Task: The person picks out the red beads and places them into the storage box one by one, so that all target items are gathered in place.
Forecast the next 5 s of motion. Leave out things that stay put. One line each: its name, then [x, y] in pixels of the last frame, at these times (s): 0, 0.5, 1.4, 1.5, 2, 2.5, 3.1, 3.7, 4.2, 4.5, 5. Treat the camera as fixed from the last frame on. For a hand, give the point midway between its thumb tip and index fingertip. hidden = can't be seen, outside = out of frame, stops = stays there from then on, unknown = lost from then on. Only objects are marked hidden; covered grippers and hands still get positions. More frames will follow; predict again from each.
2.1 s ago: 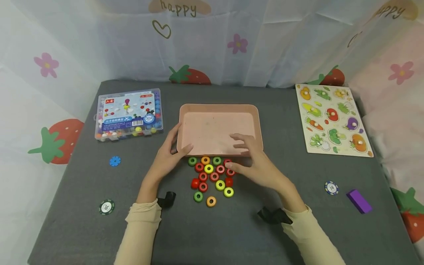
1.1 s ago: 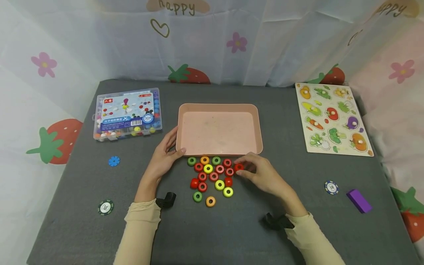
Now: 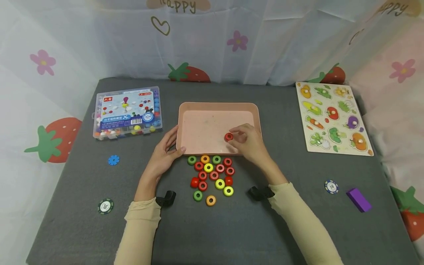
red ring bead: [230, 171] [230, 171] [230, 168] [231, 164] [232, 141] [224, 140] [221, 144] stops
red ring bead: [227, 162] [227, 162] [227, 162] [227, 162] [227, 162] [227, 162] [227, 162] [227, 162] [232, 166] [232, 157] [231, 141]
right hand: [225, 137] [232, 153] [224, 167] [225, 163] [227, 142] [219, 140] [221, 146] [222, 163] [226, 167] [226, 157] [226, 143]

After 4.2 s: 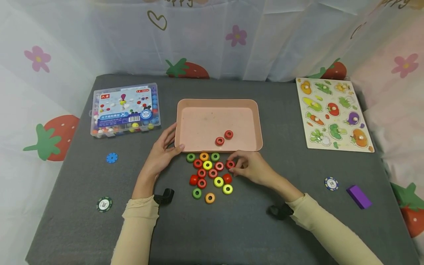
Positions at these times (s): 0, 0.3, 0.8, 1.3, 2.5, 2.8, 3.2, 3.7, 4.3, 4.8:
red ring bead: [231, 164] [230, 155] [230, 139] stops
red ring bead: [219, 166] [219, 166] [219, 166] [219, 166] [219, 166] [219, 166] [223, 152] [240, 134] [237, 137] [237, 138]
right hand: [225, 165] [225, 155] [225, 140] [225, 139] [217, 164] [217, 165] [221, 153] [236, 136] [234, 137] [232, 138]

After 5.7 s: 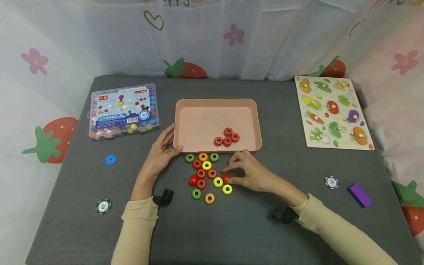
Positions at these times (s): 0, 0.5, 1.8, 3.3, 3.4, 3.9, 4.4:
red ring bead: [226, 179] [226, 174] [238, 130] stops
right hand: [222, 175] [220, 172] [233, 131] [211, 170] stops

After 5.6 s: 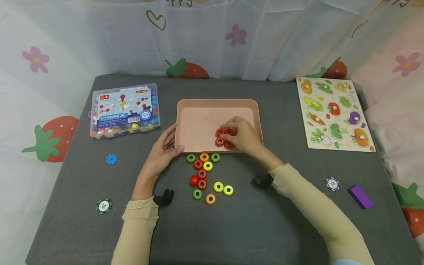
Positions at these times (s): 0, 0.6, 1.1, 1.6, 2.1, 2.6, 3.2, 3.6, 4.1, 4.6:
red ring bead: [202, 174] [202, 174] [202, 174] [203, 175] [203, 168] [209, 138] stops
right hand: [218, 132] [207, 151] [200, 171] [200, 173] [201, 167] [206, 139] [209, 137] [207, 139] [194, 169] [192, 173]

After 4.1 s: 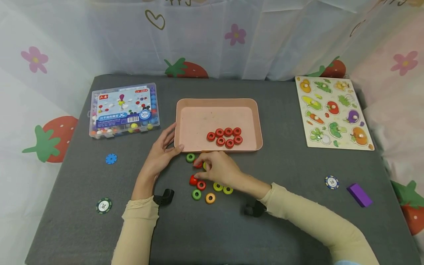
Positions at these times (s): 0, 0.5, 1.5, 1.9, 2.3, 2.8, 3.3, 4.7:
red ring bead: [193, 180] [194, 175] [210, 124] [207, 128] stops
red ring bead: [198, 165] [198, 165] [198, 165] [198, 165] [198, 165] [198, 163] [198, 164] [204, 138]
right hand: [193, 169] [192, 173] [207, 126] [208, 125] [206, 133] [195, 162] [196, 163] [203, 137]

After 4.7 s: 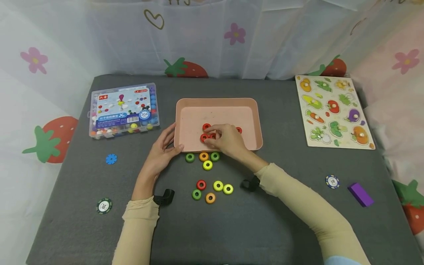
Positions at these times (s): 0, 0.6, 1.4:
right hand: [203, 137] [198, 156] [199, 177]

